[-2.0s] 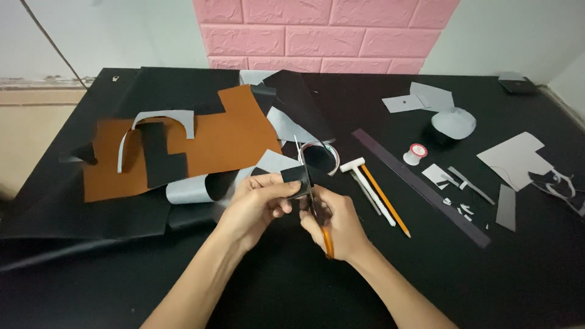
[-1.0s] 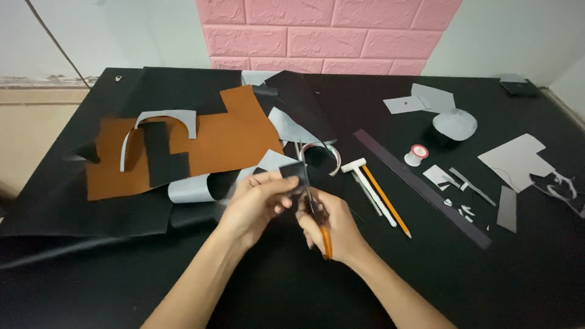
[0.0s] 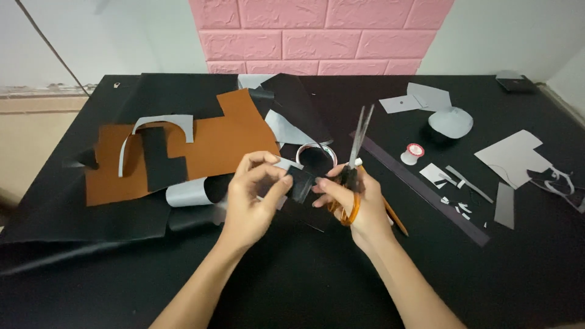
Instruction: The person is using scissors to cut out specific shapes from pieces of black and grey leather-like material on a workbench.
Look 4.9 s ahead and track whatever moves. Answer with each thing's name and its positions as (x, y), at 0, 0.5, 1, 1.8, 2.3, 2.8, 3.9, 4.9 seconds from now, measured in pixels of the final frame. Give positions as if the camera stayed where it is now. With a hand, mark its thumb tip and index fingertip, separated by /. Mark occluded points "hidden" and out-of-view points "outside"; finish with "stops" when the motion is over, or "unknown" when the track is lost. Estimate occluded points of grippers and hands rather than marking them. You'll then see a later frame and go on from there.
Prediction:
orange-handled scissors: (352, 168) (334, 178) (308, 203) (304, 202) (306, 199) (330, 179) (339, 174) (355, 167)
small black leather piece: (301, 184) (280, 171) (254, 166) (265, 175) (273, 174) (261, 156) (306, 190) (306, 189)
left hand: (287, 178)/(286, 179) (273, 163)/(275, 162) (252, 149)/(255, 144) (269, 163)/(264, 154) (273, 164)/(269, 159) (252, 154)/(253, 140) (299, 191)/(300, 176) (298, 194)/(298, 185)
right hand: (318, 179)/(327, 172) (320, 199)/(311, 198) (301, 224)/(300, 228) (298, 221)/(294, 226) (295, 215)/(300, 226) (296, 205)/(302, 194) (307, 210)/(316, 186) (317, 188)/(329, 172)

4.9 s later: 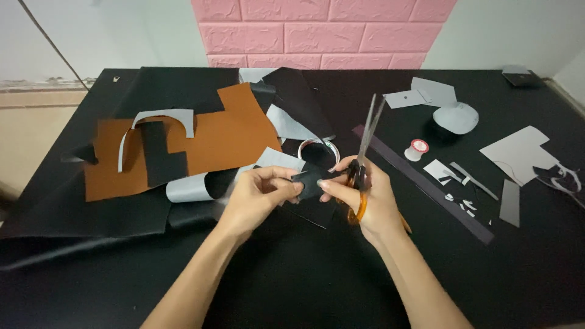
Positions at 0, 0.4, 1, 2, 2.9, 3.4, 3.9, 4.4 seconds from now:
orange-handled scissors: (359, 163) (347, 169) (335, 177) (305, 189) stops
small black leather piece: (309, 185) (305, 203) (304, 218) (278, 156) (279, 158) (279, 160) (277, 160) (282, 163)
left hand: (302, 189)/(301, 180) (301, 212)/(303, 208) (301, 224)/(301, 225) (284, 161)/(289, 168) (283, 164)/(288, 171) (284, 163)/(289, 170) (282, 163)/(287, 170) (287, 167)/(291, 172)
right hand: (321, 183)/(333, 167) (316, 201)/(326, 181) (311, 213)/(318, 194) (284, 211)/(293, 208) (285, 210)/(292, 214) (284, 211)/(297, 218) stops

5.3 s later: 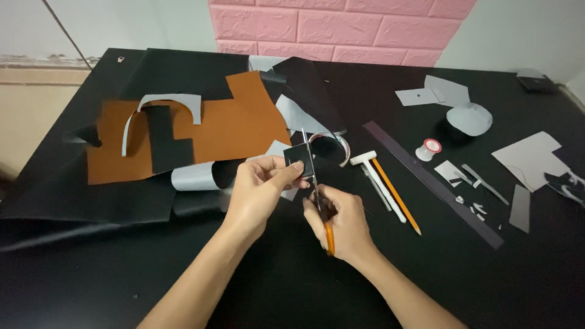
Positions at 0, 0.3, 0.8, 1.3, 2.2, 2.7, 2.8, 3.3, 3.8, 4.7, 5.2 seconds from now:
small black leather piece: (299, 160) (299, 160) (304, 166) (304, 166) (288, 153) (295, 154) (295, 155) (295, 156) (294, 156) (295, 155) (299, 164)
left hand: (303, 165)/(307, 170) (303, 164)/(306, 173) (304, 171)/(307, 181) (305, 174)/(306, 183) (289, 159)/(291, 158) (292, 157)/(280, 137) (294, 158)/(283, 144) (293, 161)/(287, 151) (291, 162)/(286, 151) (293, 160)/(288, 151) (296, 167)/(292, 157)

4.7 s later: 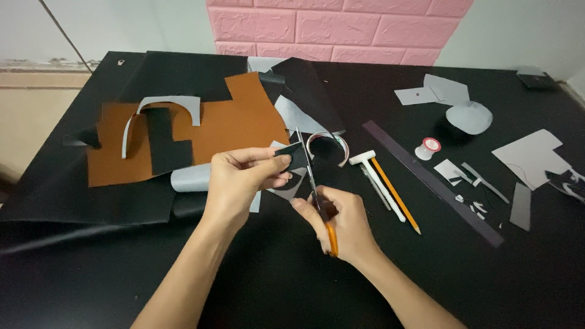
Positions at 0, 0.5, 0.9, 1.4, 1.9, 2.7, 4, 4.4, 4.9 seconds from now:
orange-handled scissors: (315, 190) (317, 189) (318, 189) (317, 190) (310, 190) (381, 160) (381, 157) (372, 166) (341, 175)
small black leather piece: (292, 156) (297, 165) (298, 165) (297, 165) (274, 140) (314, 164) (329, 175) (320, 177) (290, 160)
left hand: (290, 161)/(285, 152) (293, 168)/(290, 158) (294, 167)/(291, 159) (295, 165)/(292, 157) (267, 150)/(268, 137) (310, 178)/(318, 184) (321, 185)/(319, 164) (325, 187)/(316, 183) (284, 155)/(288, 161)
right hand: (294, 203)/(305, 216) (298, 199)/(308, 215) (297, 197)/(310, 216) (295, 196)/(307, 216) (289, 207)/(291, 212) (345, 176)/(341, 166) (341, 171)/(352, 165) (336, 173)/(348, 171) (321, 201)/(320, 184)

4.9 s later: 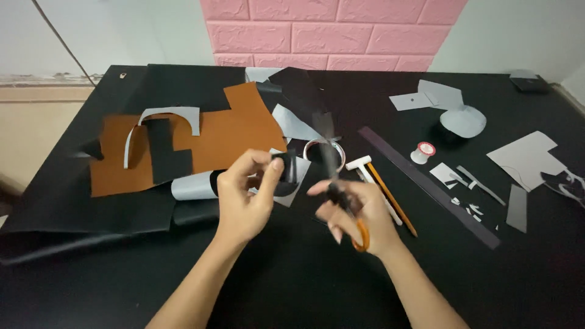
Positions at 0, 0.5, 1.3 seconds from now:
orange-handled scissors: (335, 181) (308, 199) (340, 174)
small black leather piece: (284, 167) (263, 153) (294, 173)
left hand: (279, 162)/(283, 168) (255, 144)/(263, 148) (287, 163)/(286, 159)
right hand: (316, 206)/(315, 190) (295, 222)/(294, 221) (305, 202)/(312, 181)

